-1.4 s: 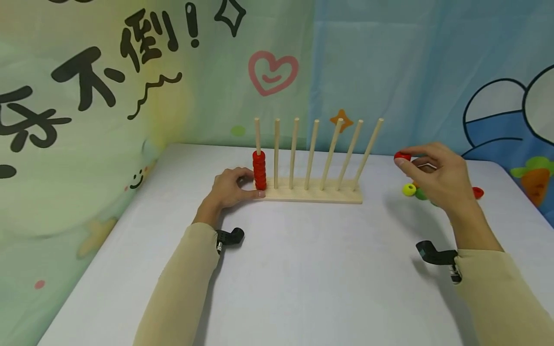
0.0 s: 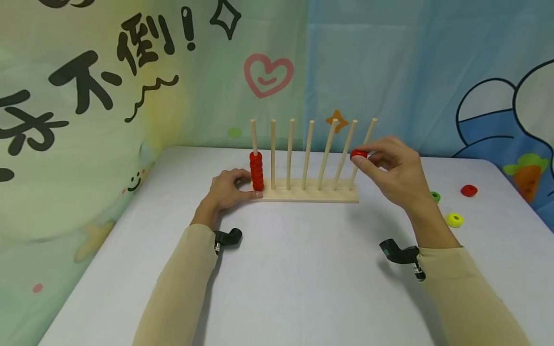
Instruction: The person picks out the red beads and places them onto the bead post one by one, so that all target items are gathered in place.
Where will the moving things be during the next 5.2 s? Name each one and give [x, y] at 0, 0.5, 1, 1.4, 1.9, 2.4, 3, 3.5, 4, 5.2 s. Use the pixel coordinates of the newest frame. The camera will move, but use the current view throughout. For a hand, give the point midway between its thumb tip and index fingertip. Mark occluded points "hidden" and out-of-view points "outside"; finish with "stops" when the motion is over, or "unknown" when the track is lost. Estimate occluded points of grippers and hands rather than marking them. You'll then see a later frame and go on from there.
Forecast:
red wooden bead: [358, 155] [334, 157] [319, 157] [308, 154] [292, 146] [269, 133] [256, 117] [255, 149] stops
right hand: [361, 160] [338, 163] [323, 161] [312, 157] [295, 150] [274, 137] [259, 118] [256, 119] [263, 132] [330, 166]

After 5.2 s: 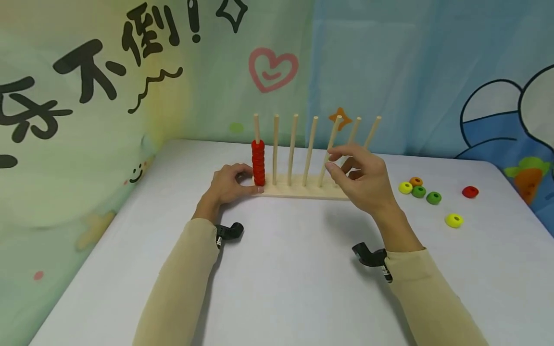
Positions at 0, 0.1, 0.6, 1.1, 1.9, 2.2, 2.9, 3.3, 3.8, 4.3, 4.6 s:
right hand: [334, 163] [338, 163] [363, 171] [382, 181] [422, 179] [444, 178] [471, 184] [469, 183] [471, 188] [466, 194] [463, 198]

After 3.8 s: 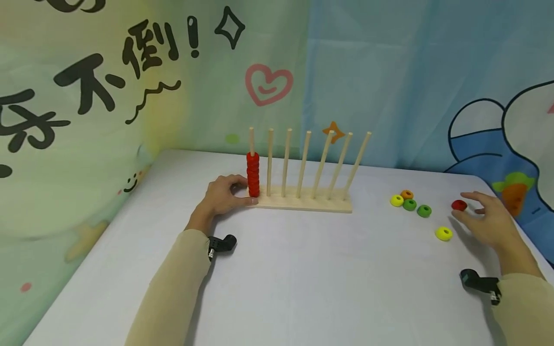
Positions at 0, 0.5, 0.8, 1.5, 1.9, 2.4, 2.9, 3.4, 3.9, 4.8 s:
red wooden bead: [459, 206] [459, 206] [453, 211] [461, 206] [450, 200] [435, 195] [422, 192] [403, 189] [393, 182] [371, 170]
right hand: [460, 200] [456, 205] [453, 209] [457, 203] [444, 198] [433, 195] [418, 191] [401, 189] [391, 182] [369, 169]

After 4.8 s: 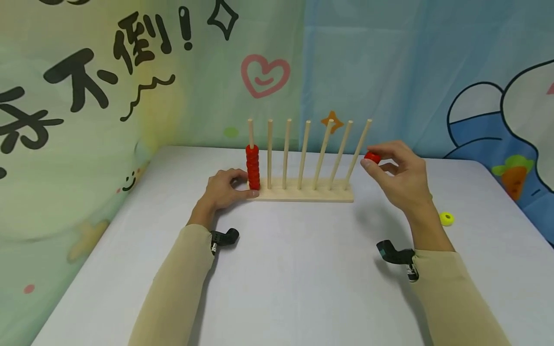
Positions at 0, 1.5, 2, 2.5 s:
red wooden bead: [372, 158] [290, 150] [270, 140] [252, 122]
right hand: [369, 158] [291, 153] [272, 144] [255, 129]

